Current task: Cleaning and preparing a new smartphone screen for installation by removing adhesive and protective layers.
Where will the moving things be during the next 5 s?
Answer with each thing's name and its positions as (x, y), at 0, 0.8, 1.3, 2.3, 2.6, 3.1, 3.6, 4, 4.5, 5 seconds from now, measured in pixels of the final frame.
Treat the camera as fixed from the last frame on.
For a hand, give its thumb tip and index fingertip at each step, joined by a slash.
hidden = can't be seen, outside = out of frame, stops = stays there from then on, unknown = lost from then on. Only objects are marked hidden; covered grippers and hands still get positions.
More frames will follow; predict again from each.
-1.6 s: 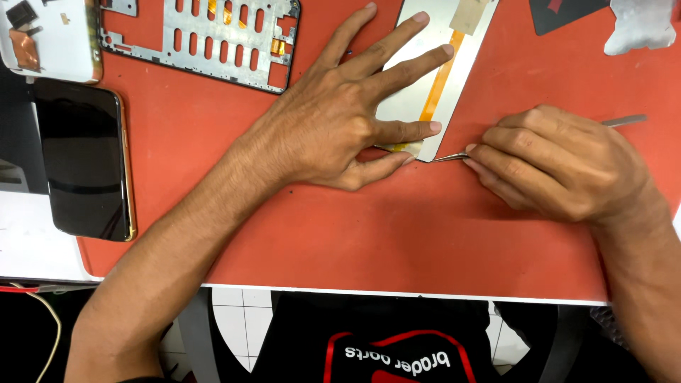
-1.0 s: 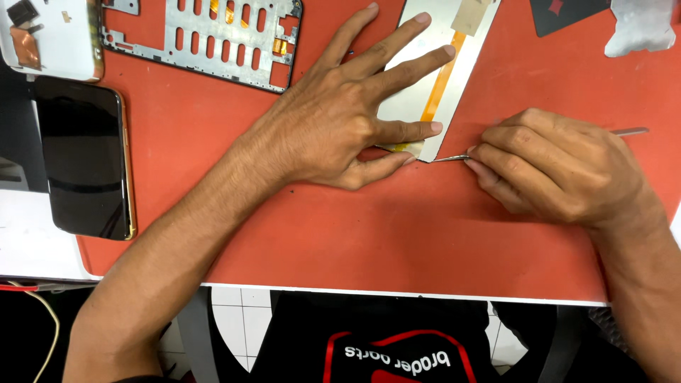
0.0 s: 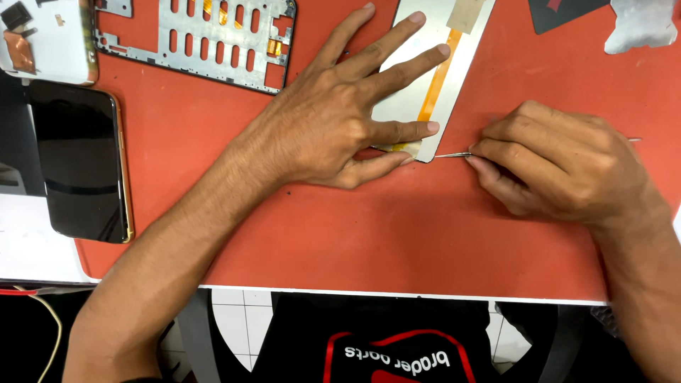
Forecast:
silver-backed phone screen with orange ribbon cable: (434, 63) (435, 65) (446, 74) stops
metal tweezers: (537, 148) (567, 110) (509, 122) (482, 122) (470, 130) (483, 130) (477, 132) (486, 130) (484, 131) (483, 137)
left hand: (421, 153)/(455, 133) (429, 165)/(438, 92) (405, 175)/(466, 90) (369, 140)/(426, 137) (391, 145)/(418, 138) (371, 139)/(417, 134) (372, 142)/(417, 136) (370, 155)/(412, 139) (374, 156)/(414, 141) (373, 148)/(418, 137)
right hand: (470, 147)/(482, 149) (536, 95)/(522, 122) (493, 119)/(462, 144) (448, 138)/(435, 148) (437, 152)/(424, 158) (438, 144)/(440, 154) (448, 146)/(431, 154) (453, 143)/(438, 157) (441, 144)/(439, 155) (449, 140)/(433, 152)

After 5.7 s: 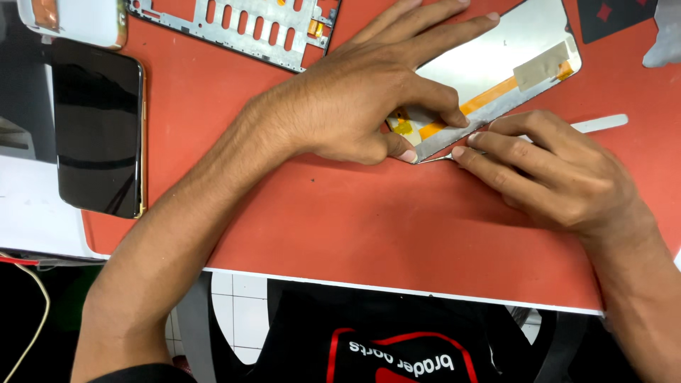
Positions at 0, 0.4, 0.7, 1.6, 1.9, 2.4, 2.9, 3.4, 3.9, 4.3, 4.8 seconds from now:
silver-backed phone screen with orange ribbon cable: (481, 74) (481, 74) (482, 73) (481, 77) (480, 79) (483, 65) (481, 62) stops
metal tweezers: (522, 140) (528, 138) (529, 137) (555, 119) (582, 92) (605, 64) (553, 160) (552, 162) (556, 174) (540, 187) (557, 168)
left hand: (404, 141)/(452, 132) (401, 145)/(453, 133) (398, 139)/(454, 135) (414, 49)/(390, 65) (385, 90)/(419, 55) (407, 126)/(441, 113) (422, 140)/(481, 122) (420, 141)/(471, 122) (425, 137)/(470, 122) (421, 134)/(469, 121) (426, 137)/(468, 120)
right hand: (472, 145)/(463, 145) (477, 147)/(464, 143) (487, 140)/(471, 145) (546, 100)/(523, 101) (500, 106)/(554, 58) (523, 46)/(577, 13) (488, 154)/(484, 148) (493, 168)/(491, 165) (489, 170)/(498, 168) (480, 184)/(481, 184) (506, 158)/(514, 170)

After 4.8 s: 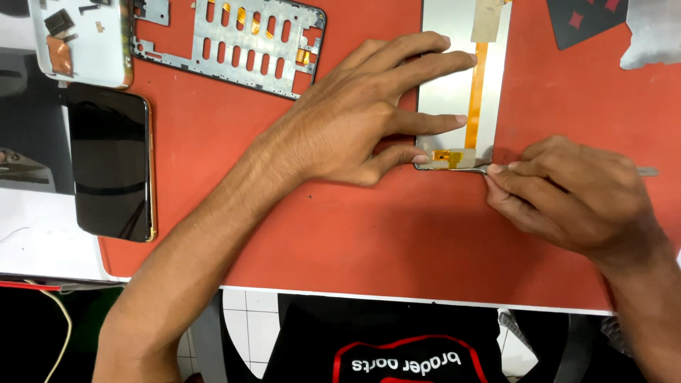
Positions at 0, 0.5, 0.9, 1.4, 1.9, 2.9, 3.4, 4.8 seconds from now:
left hand: (416, 148)/(455, 130) (430, 158)/(457, 133) (425, 155)/(457, 131) (427, 156)/(457, 134) stops
right hand: (496, 163)/(504, 174) (492, 169)/(507, 182) (497, 170)/(512, 183) (492, 176)/(506, 182) (494, 174)/(508, 187) (486, 175)/(503, 185) stops

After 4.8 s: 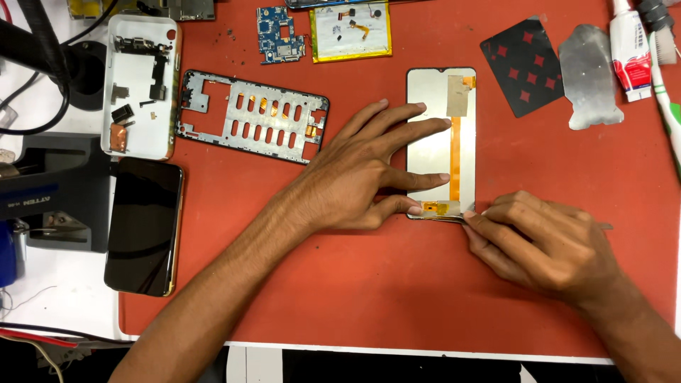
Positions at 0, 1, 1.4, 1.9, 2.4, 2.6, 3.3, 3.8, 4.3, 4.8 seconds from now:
metal tweezers: (525, 222) (500, 251) (515, 231) (523, 221) (512, 255) (506, 270) (460, 305) (514, 221) (517, 226) (486, 252)
right hand: (468, 223)/(478, 218) (456, 254)/(465, 248) (472, 239)/(481, 232) (476, 225)/(480, 219) (470, 249)/(490, 256) (458, 268)/(474, 270) (411, 311)/(440, 316) (468, 227)/(468, 217) (478, 226)/(459, 221) (442, 264)/(451, 264)

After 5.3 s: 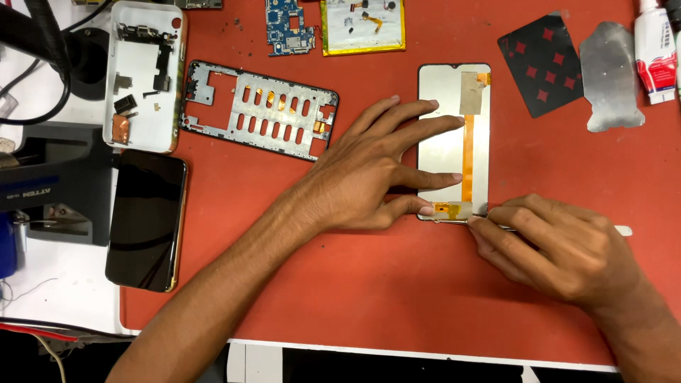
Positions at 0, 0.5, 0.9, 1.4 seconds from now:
metal tweezers: (532, 226) (527, 229) (528, 239) (515, 249)
right hand: (478, 228)/(482, 223) (481, 229)/(469, 223) (468, 232)/(472, 232) (466, 249)/(474, 249)

